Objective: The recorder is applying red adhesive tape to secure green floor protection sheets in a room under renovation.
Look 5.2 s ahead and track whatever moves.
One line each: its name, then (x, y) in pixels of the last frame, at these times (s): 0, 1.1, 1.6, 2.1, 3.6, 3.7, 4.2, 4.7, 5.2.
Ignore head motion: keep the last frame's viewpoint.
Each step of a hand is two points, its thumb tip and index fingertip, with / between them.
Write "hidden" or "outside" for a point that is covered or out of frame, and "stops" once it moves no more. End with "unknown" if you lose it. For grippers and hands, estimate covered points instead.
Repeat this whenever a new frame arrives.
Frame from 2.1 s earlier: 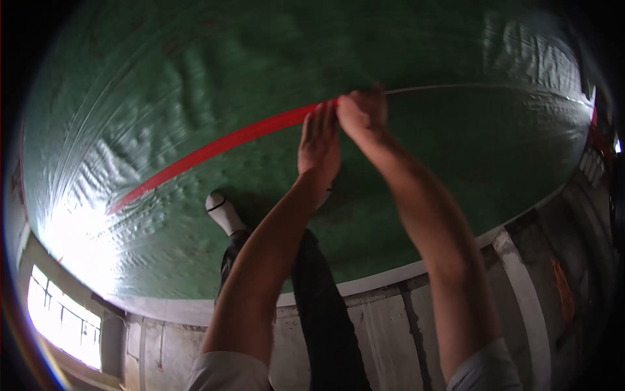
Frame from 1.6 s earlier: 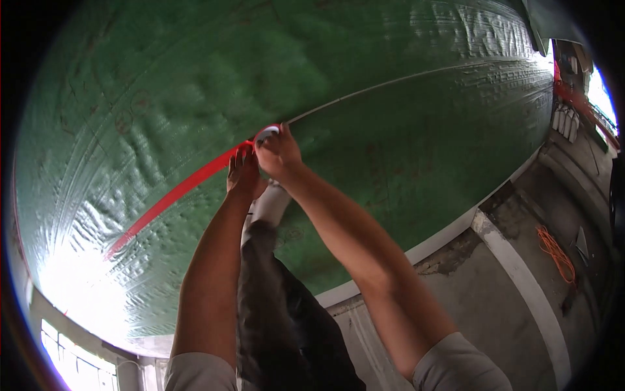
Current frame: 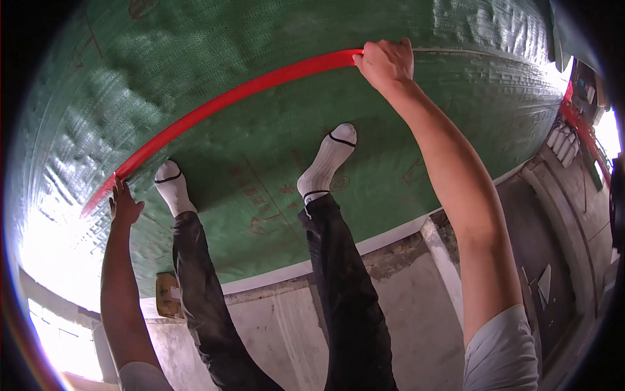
red adhesive tape roll: (383, 54) (379, 49) (366, 51) (382, 53) (523, 76) (517, 70) (499, 57) stops
left hand: (138, 206)/(119, 182) (237, 95)/(192, 107) (351, 90)/(336, 57) (352, 95)/(348, 59) (295, 116)/(267, 76) (294, 118)/(267, 78) unknown
right hand: (359, 58)/(369, 60) (355, 54)/(365, 57) (351, 54)/(355, 57) (358, 57)/(370, 59) (508, 71)/(513, 71) (502, 66)/(507, 68) (487, 55)/(491, 58) stops

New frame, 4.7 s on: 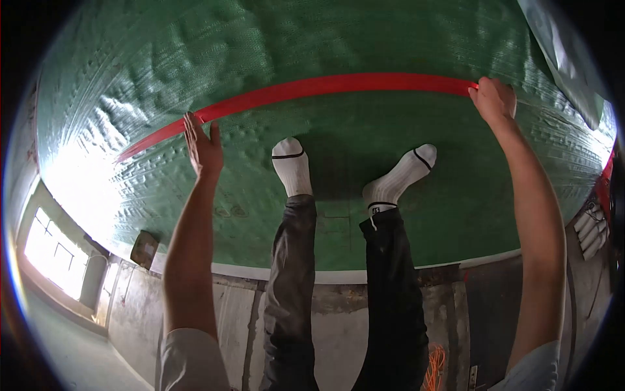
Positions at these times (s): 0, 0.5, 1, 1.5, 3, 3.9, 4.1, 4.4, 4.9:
red adhesive tape roll: (490, 92) (485, 88) (479, 89) (468, 91) (567, 130) (563, 123) stops
left hand: (216, 122)/(189, 114) (370, 97)/(327, 74) (454, 126)/(455, 91) (433, 125)/(438, 87) (406, 131)/(386, 84) (426, 91)/(395, 70) (486, 95)/(461, 75) (541, 124)/(533, 103) (552, 142)/(554, 118)
right hand: (470, 89)/(480, 93) (468, 88)/(476, 90) (467, 87)/(467, 89) (453, 98)/(454, 102) (558, 124)/(561, 129) (555, 118)/(557, 121) (555, 117)/(558, 119) (559, 118)/(557, 119) (559, 120)/(557, 122)

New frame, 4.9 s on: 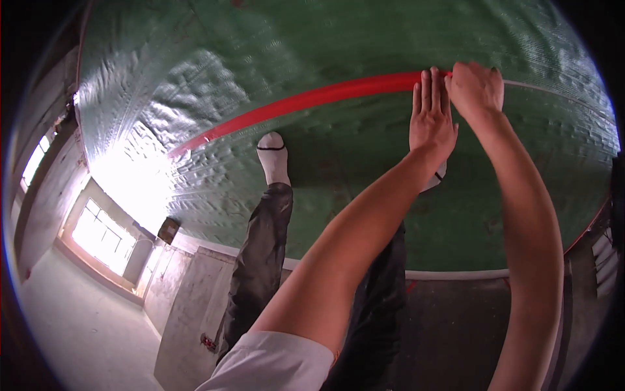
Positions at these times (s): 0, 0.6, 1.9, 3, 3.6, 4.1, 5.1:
red adhesive tape roll: (473, 79) (540, 118) (593, 116) (589, 110) (598, 124) hidden hidden
left hand: (458, 123)/(443, 79) (428, 127)/(410, 73) (403, 119)/(369, 85) (578, 117)/(563, 92) (574, 126)/(571, 95) (572, 128)/(567, 95) (567, 128)/(564, 94)
right hand: (451, 78)/(456, 84) (519, 128)/(526, 120) (584, 111)/(587, 115) (584, 107)/(584, 112) (595, 129)/(595, 133) unknown

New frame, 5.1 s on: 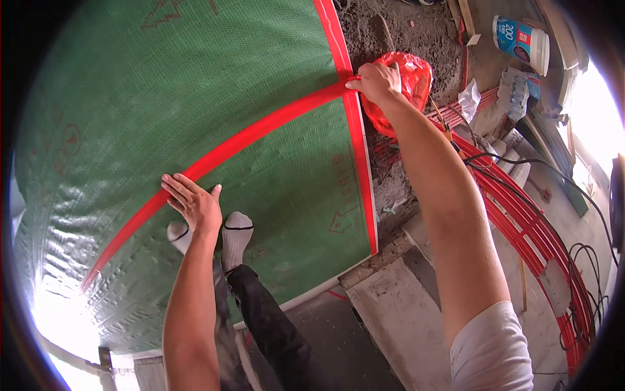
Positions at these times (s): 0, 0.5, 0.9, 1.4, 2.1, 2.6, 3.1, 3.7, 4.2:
red adhesive tape roll: (376, 78) (378, 77) (378, 76) (365, 75) (363, 79) (368, 81) (369, 82) (383, 117) (362, 165)
left hand: (214, 186)/(173, 174) (218, 186)/(176, 175) (272, 141)/(228, 135) (348, 115)/(334, 85) (337, 83)/(326, 91) (336, 83)/(324, 89) (341, 87)/(327, 89) (342, 94)/(324, 86) (347, 96)/(346, 73)
right hand: (346, 88)/(362, 83) (350, 86)/(364, 81) (348, 89)/(360, 82) (344, 89)/(352, 83) (343, 89)/(348, 87) (356, 94)/(356, 92) (359, 92)/(362, 91) (380, 124)/(383, 123) (366, 164)/(361, 167)

